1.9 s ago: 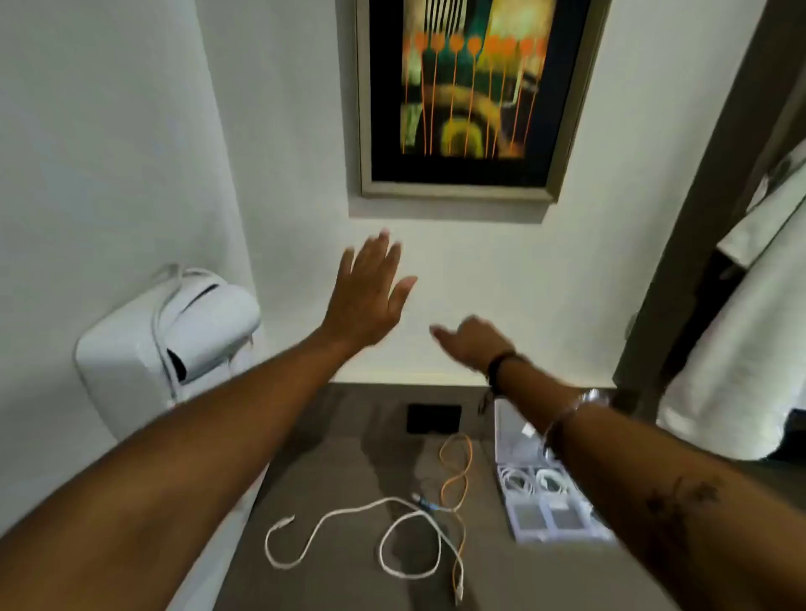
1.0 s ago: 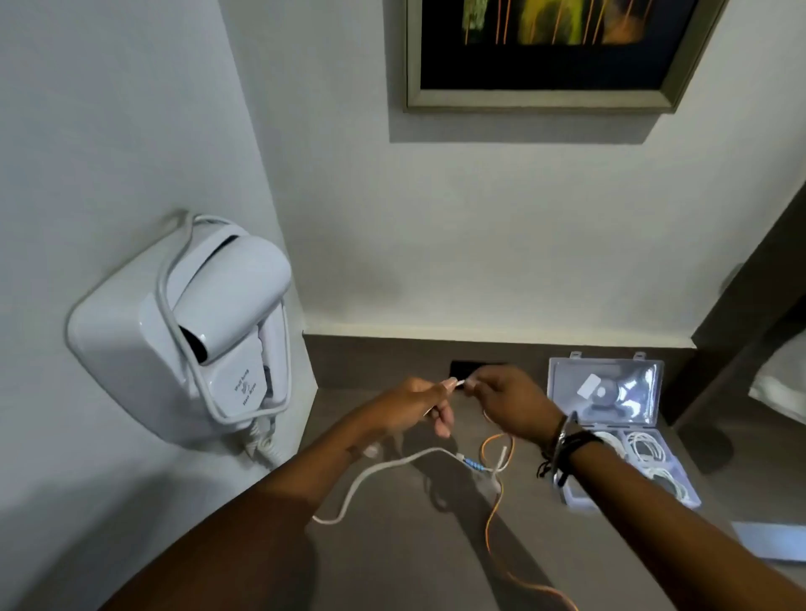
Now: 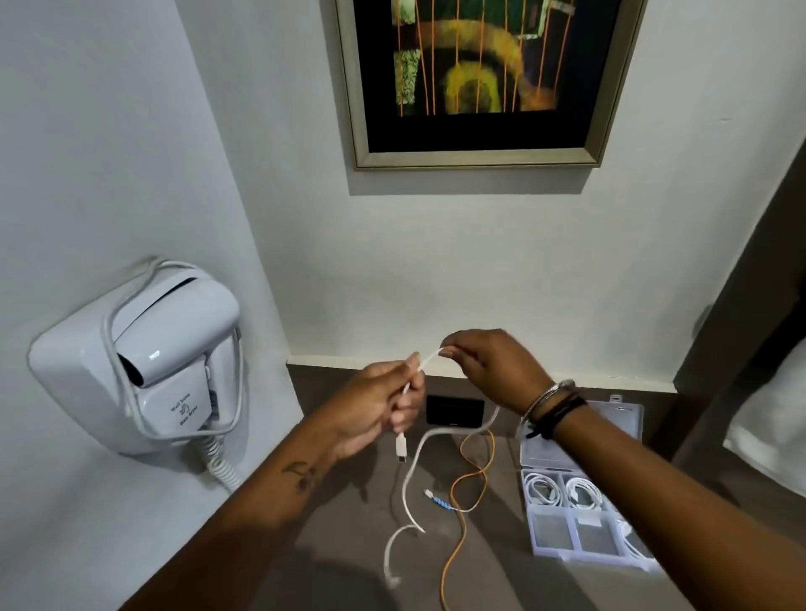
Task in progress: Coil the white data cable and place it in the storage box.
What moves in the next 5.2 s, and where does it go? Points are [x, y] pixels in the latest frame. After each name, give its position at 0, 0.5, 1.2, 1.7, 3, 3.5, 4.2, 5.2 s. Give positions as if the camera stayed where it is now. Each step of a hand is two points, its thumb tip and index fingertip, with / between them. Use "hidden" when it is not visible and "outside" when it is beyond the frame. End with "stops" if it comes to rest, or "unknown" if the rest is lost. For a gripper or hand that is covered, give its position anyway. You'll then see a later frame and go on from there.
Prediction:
white data cable: [435, 431] [434, 369] [419, 393] [418, 408] [439, 415] [442, 439] [449, 455] [462, 490]
left hand: [414, 348]/[419, 377] [428, 368]/[434, 398] [420, 358]/[422, 388] [430, 376]/[432, 412] [427, 384]/[429, 416] [408, 383]/[419, 424] [427, 416]/[449, 449] [447, 446]/[456, 492]
right hand: [442, 354]/[446, 366] [438, 350]/[445, 355] [442, 357]/[439, 366] [440, 376]/[441, 376] [437, 398]/[419, 392] [448, 419]/[434, 431] [453, 445]/[441, 455] [465, 446]/[463, 475]

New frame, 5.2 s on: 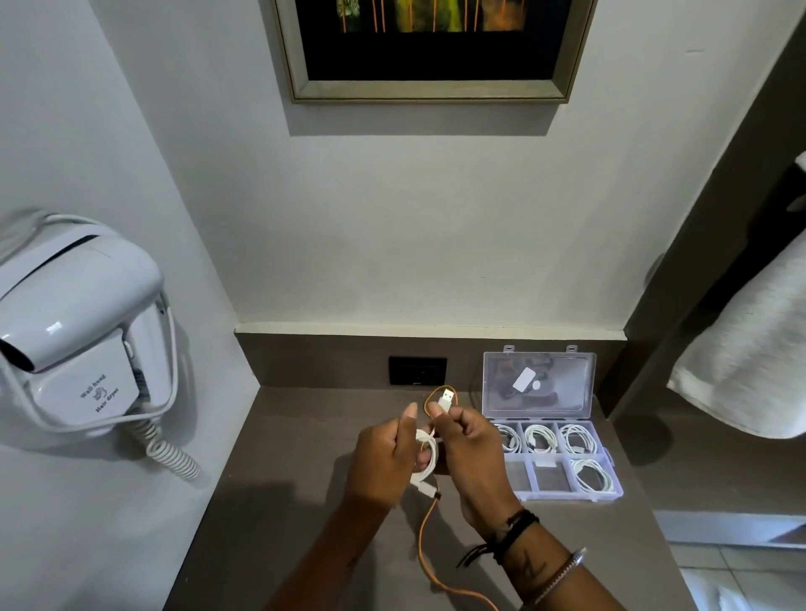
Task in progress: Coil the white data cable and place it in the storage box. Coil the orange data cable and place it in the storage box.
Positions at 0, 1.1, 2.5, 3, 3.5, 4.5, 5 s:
white data cable: [427, 454] [479, 466] [529, 461] [516, 463] [517, 473] [507, 476] [507, 478]
left hand: [411, 408]/[421, 452] [464, 407]/[465, 456] [526, 442]/[519, 455] [528, 482]/[508, 448] [528, 480]/[518, 461] [491, 480]/[490, 486] [426, 513]/[437, 509]
right hand: [429, 407]/[428, 435] [476, 426]/[467, 451] [536, 461]/[530, 460] [527, 459]/[521, 462] [528, 467]/[529, 471] [525, 469]/[520, 476] [452, 579]/[470, 572]

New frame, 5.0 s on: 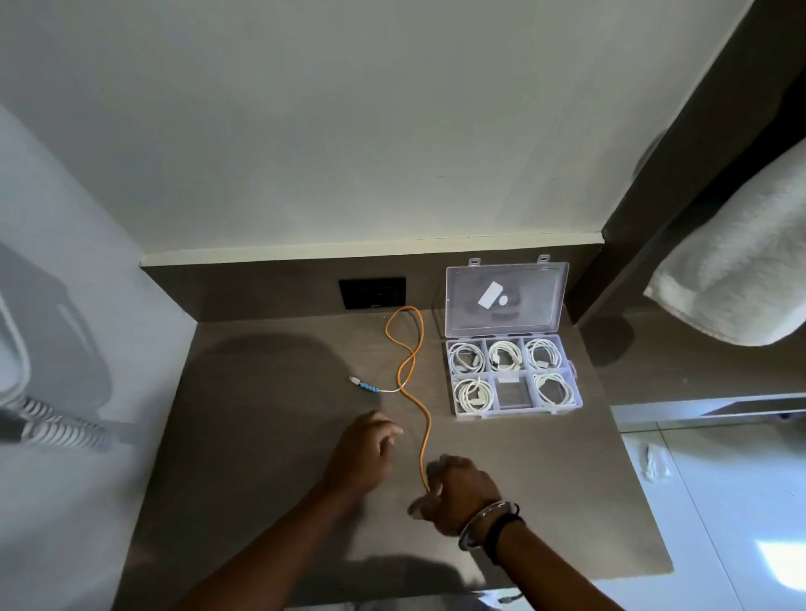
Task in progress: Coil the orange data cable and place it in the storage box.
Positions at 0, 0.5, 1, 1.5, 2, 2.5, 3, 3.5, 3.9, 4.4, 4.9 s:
orange data cable: [407, 378] [393, 366] [339, 346] [375, 356] [433, 353] [397, 344] [397, 336] [317, 180] [338, 210] [332, 218] [325, 232]
left hand: [389, 443]/[400, 436] [369, 413]/[360, 428] [270, 380]/[268, 412] [318, 355]/[315, 340] [274, 242]/[240, 223] [181, 189]/[205, 179] [247, 165]/[297, 163] [224, 164]/[246, 198] [292, 208]/[319, 266] [306, 214]/[339, 244] [312, 230]/[339, 269]
right hand: [418, 500]/[435, 489] [406, 367]/[401, 366] [402, 330]/[407, 334] [338, 256]/[324, 255] [301, 204]/[286, 229] [307, 254]/[326, 273] [300, 302]/[328, 311] [341, 206]/[339, 212] [315, 188]/[330, 209] [322, 243]/[334, 262] [334, 278]/[341, 283]

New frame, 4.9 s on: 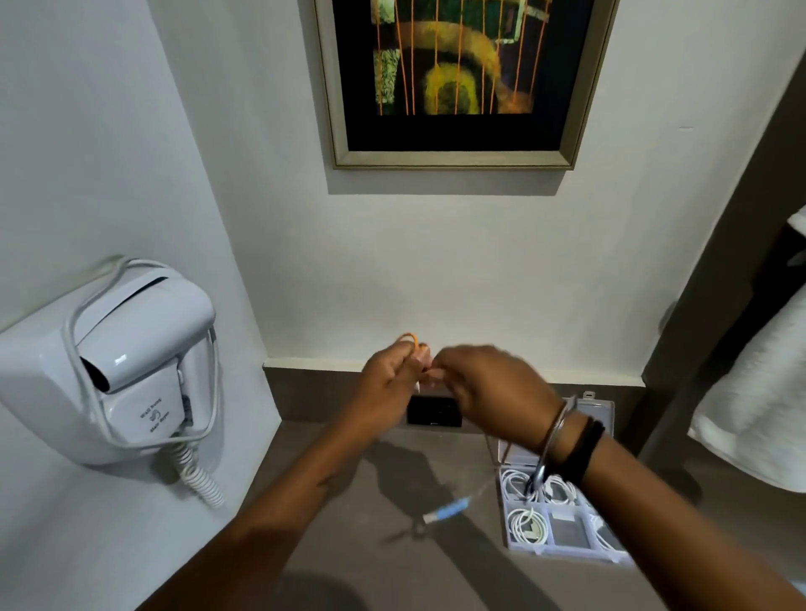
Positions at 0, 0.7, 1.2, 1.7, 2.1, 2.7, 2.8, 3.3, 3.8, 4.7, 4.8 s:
orange data cable: [414, 350] [445, 387] [424, 394] [440, 396] [437, 397] [442, 393] [441, 394] [447, 397] [464, 406] [472, 428] [474, 433]
left hand: [420, 344]/[432, 371] [438, 351]/[446, 399] [409, 348]/[429, 382] [443, 388]/[464, 401] [424, 386]/[444, 416] [426, 366]/[441, 403] [426, 364]/[438, 402] [435, 376]/[440, 405] [439, 389]/[454, 405] [464, 404]/[460, 430] [469, 408]/[462, 433]
right hand: [434, 373]/[437, 378] [453, 353]/[454, 359] [436, 421]/[439, 447] [460, 402]/[431, 419] [451, 410]/[430, 405] [446, 418]/[440, 406] [447, 419]/[448, 406] [445, 421]/[450, 415] [470, 410]/[482, 404] [488, 412]/[476, 398] [490, 413]/[480, 408]

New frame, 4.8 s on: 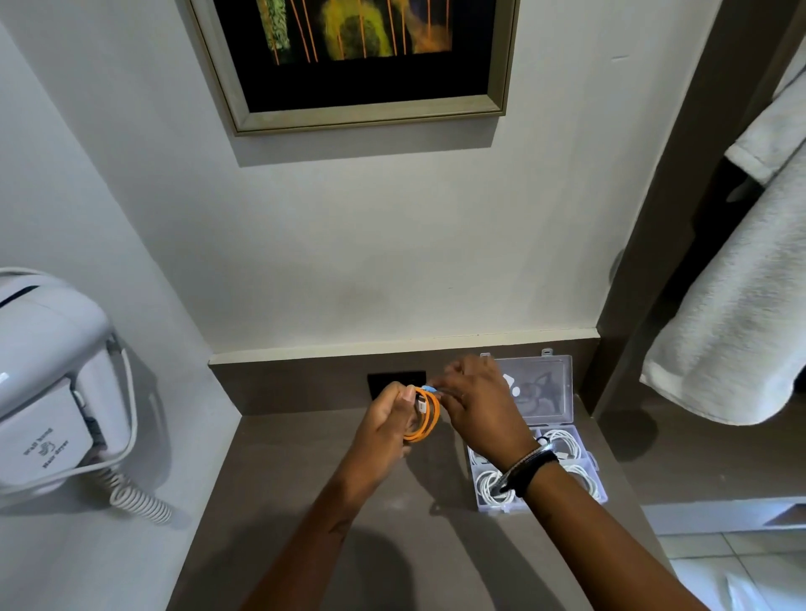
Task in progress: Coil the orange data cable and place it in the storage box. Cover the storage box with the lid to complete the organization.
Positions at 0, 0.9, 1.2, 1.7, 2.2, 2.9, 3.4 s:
orange data cable: [422, 413] [427, 436] [454, 452] [538, 453] [549, 462] [548, 483] [551, 481]
left hand: [415, 388]/[412, 414] [414, 415]/[416, 434] [447, 436]/[444, 456] [530, 446]/[525, 469] [539, 452]/[533, 463] [527, 467]/[527, 470] [463, 379]/[473, 384]
right hand: [441, 389]/[431, 384] [437, 447]/[412, 436] [456, 439]/[446, 452] [544, 452]/[531, 450] [547, 463]/[542, 458] [556, 471]/[553, 477] [582, 394]/[570, 396]

